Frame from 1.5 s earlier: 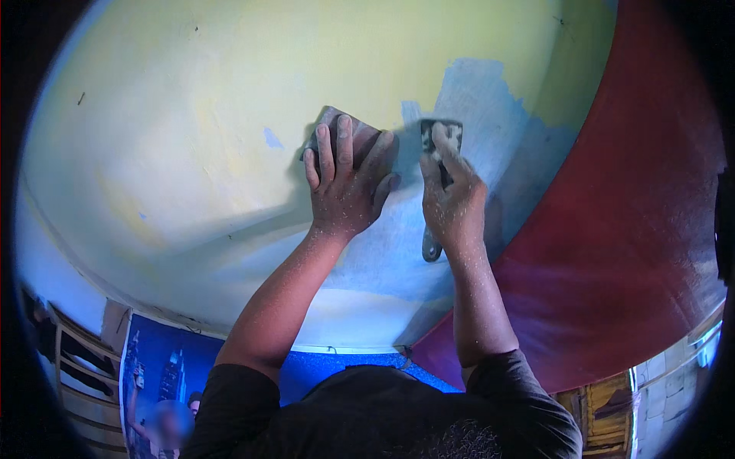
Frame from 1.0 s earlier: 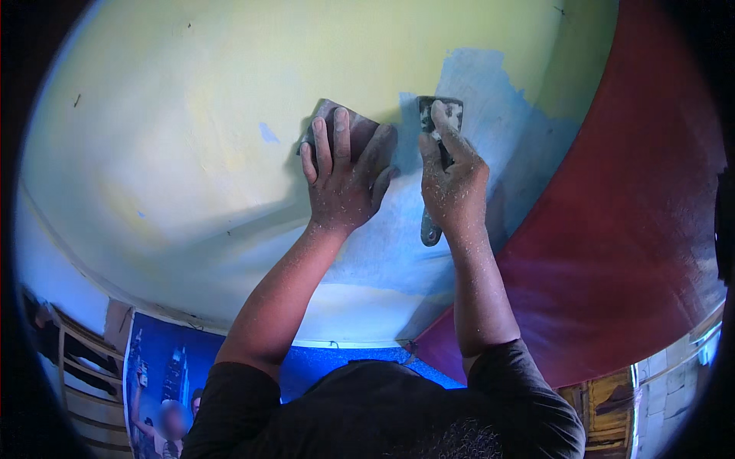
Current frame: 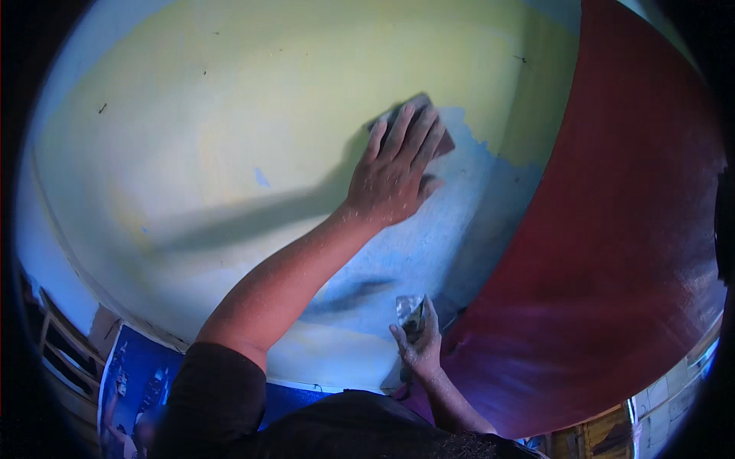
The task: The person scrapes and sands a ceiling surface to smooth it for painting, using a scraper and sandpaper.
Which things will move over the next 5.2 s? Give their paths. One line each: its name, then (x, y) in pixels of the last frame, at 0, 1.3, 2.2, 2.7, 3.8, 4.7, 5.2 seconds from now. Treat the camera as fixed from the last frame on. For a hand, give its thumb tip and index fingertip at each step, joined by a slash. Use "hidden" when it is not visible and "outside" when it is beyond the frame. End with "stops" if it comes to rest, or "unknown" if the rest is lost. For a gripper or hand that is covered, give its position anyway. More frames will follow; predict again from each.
brown sandpaper sheet: (413, 130) (343, 238) (354, 209) (350, 195) (333, 171) stops
paint-stained metal scraper: (410, 327) (414, 219) (416, 226) (414, 216) (415, 205) (415, 199) (412, 208)
left hand: (441, 187)/(441, 128) (368, 260)/(350, 226) (371, 235)/(366, 198) (376, 223)/(364, 182) (370, 204)/(341, 161) stops
right hand: (392, 330)/(426, 301) (401, 220)/(448, 186) (402, 224)/(437, 189) (402, 216)/(421, 179) (402, 193)/(421, 163) (400, 189)/(421, 159) (397, 195)/(418, 168)

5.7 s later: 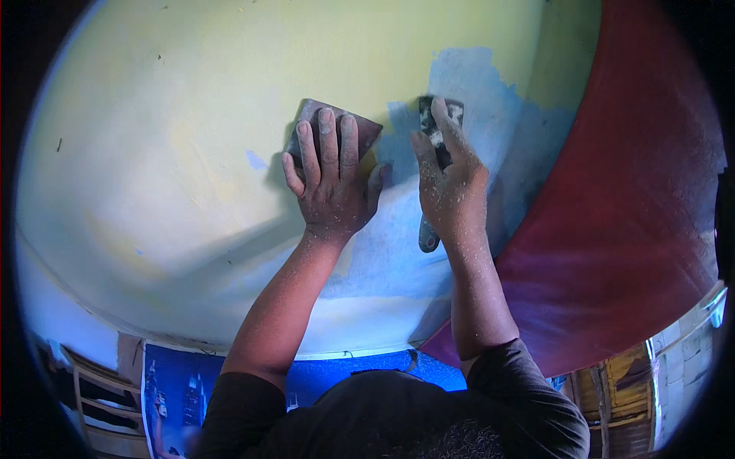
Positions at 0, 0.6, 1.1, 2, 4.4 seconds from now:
paint-stained metal scraper: (439, 154) (446, 148) (442, 155) (442, 154) (445, 124)
left hand: (382, 165)/(343, 121) (369, 162)/(350, 116) (376, 165)/(376, 122) stops
right hand: (419, 140)/(438, 108) (426, 135)/(444, 100) (424, 142)/(439, 101) (420, 140)/(434, 102) (427, 106)/(440, 81)

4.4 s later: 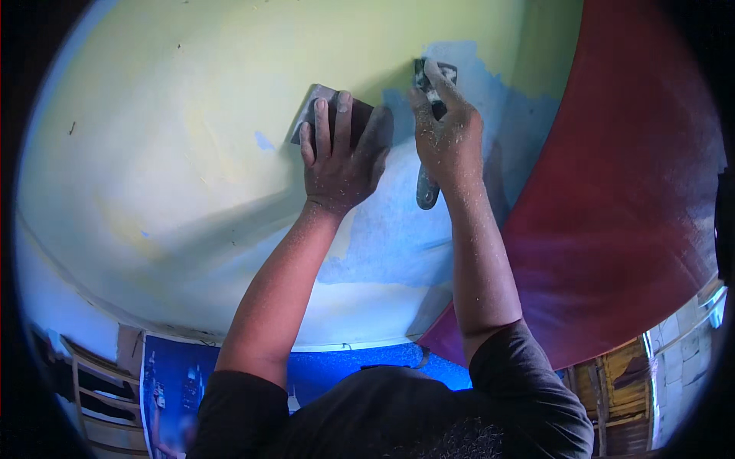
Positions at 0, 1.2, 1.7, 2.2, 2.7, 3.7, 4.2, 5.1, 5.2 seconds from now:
paint-stained metal scraper: (435, 112) (434, 105) (441, 108) (429, 149) (427, 151) (426, 142) (431, 133) (428, 121) (428, 137)
right hand: (418, 96)/(431, 75) (415, 88)/(429, 64) (423, 93)/(436, 74) (412, 131)/(423, 102) (409, 135)/(422, 105) (408, 128)/(422, 99) (411, 112)/(427, 86) (410, 103)/(425, 77) (409, 118)/(426, 90)

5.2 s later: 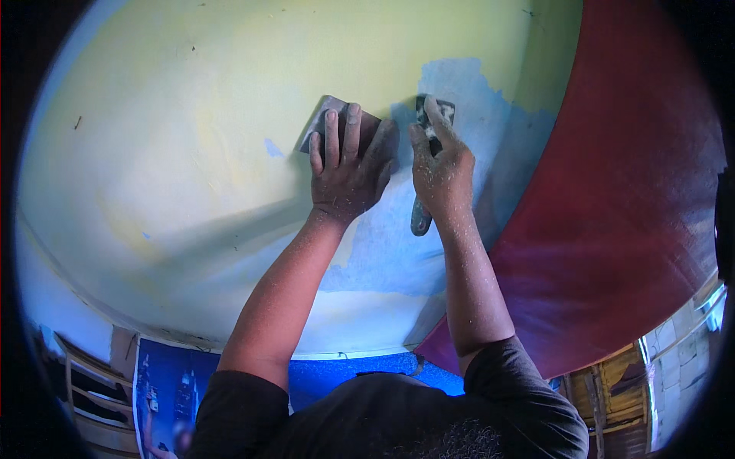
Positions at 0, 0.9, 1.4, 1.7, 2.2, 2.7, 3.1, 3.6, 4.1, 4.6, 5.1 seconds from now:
brown sandpaper sheet: (341, 130) (342, 129) (347, 138) (384, 65) (387, 128) (439, 78) (372, 180) (325, 61) (381, 187) (248, 97) (373, 222)
paint-stained metal scraper: (433, 148) (438, 120) (427, 218) (426, 218) (431, 234) (438, 224) (464, 96) (460, 97) (464, 94) (438, 114) (443, 114)
left hand: (387, 160)/(386, 123) (390, 161)/(389, 124) (387, 174)/(374, 127) (405, 106)/(421, 59) (407, 158)/(407, 118) (456, 119)/(469, 76) (395, 201)/(386, 168) (360, 88)/(346, 38) (392, 213)/(402, 180) (285, 114)/(260, 71) (386, 247)/(385, 214)
right hand: (416, 129)/(432, 103) (421, 99)/(435, 74) (414, 207)/(442, 177) (411, 214)/(438, 180) (415, 232)/(437, 198) (419, 225)/(445, 198) (435, 88)/(480, 64) (430, 91)/(470, 66) (436, 89)/(478, 65) (411, 112)/(451, 84) (413, 111)/(455, 85)

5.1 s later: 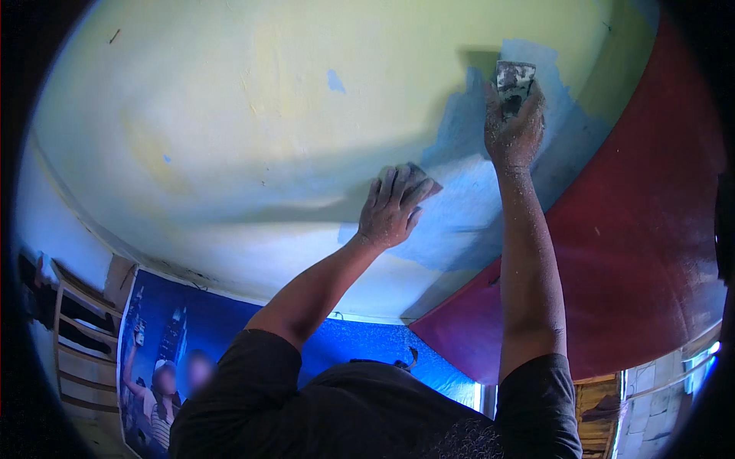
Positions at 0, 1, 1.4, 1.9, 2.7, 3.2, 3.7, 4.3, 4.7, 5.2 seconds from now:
brown sandpaper sheet: (413, 188) (446, 191) (496, 121) (463, 177) (426, 200) (466, 195) (512, 137) (516, 161) (563, 106) (499, 191)
paint-stained metal scraper: (512, 101) (486, 220) (487, 218) (505, 215) (483, 217) (506, 214) (545, 204) (536, 224) stops
left hand: (420, 215)/(428, 182) (461, 215)/(461, 186) (506, 163)/(520, 121) (469, 207)/(477, 176) (453, 223)/(432, 191) (489, 225)/(483, 185) (520, 177)/(537, 138) (513, 190)/(536, 162) (561, 151)/(584, 113) (500, 218)/(515, 193)
right hand: (484, 89)/(529, 77) (474, 211)/(492, 200) (474, 209)/(491, 201) (495, 202)/(508, 199) (464, 218)/(485, 198) (479, 221)/(501, 198) (532, 193)/(546, 189) (524, 207)/(539, 208) (532, 201)/(546, 202) (529, 211)/(546, 206)

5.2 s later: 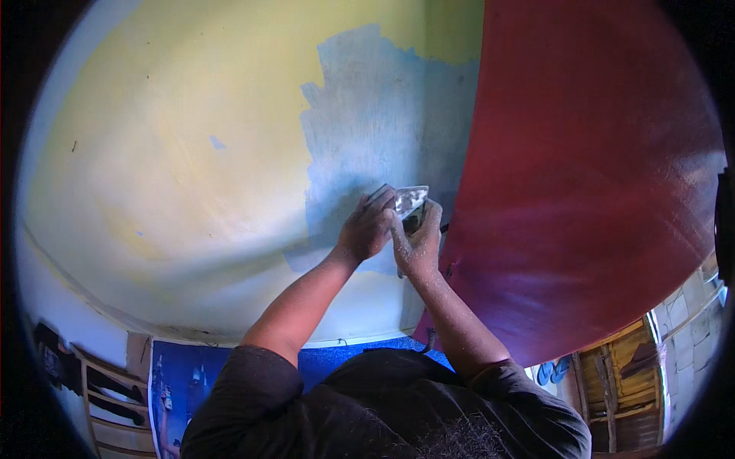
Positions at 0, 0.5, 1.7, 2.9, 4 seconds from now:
brown sandpaper sheet: (379, 201) (318, 108) (394, 197) (434, 173) (270, 81)
paint-stained metal scraper: (409, 220) (407, 220) (412, 223) (422, 228) (356, 111)
left hand: (390, 225)/(394, 198) (357, 139)/(340, 92) (410, 221)/(421, 200) (429, 192)/(450, 174) (321, 97)/(279, 58)
right hand: (388, 214)/(417, 202) (386, 219)/(412, 204) (391, 222)/(415, 208) (401, 225)/(424, 213) (342, 103)/(355, 70)

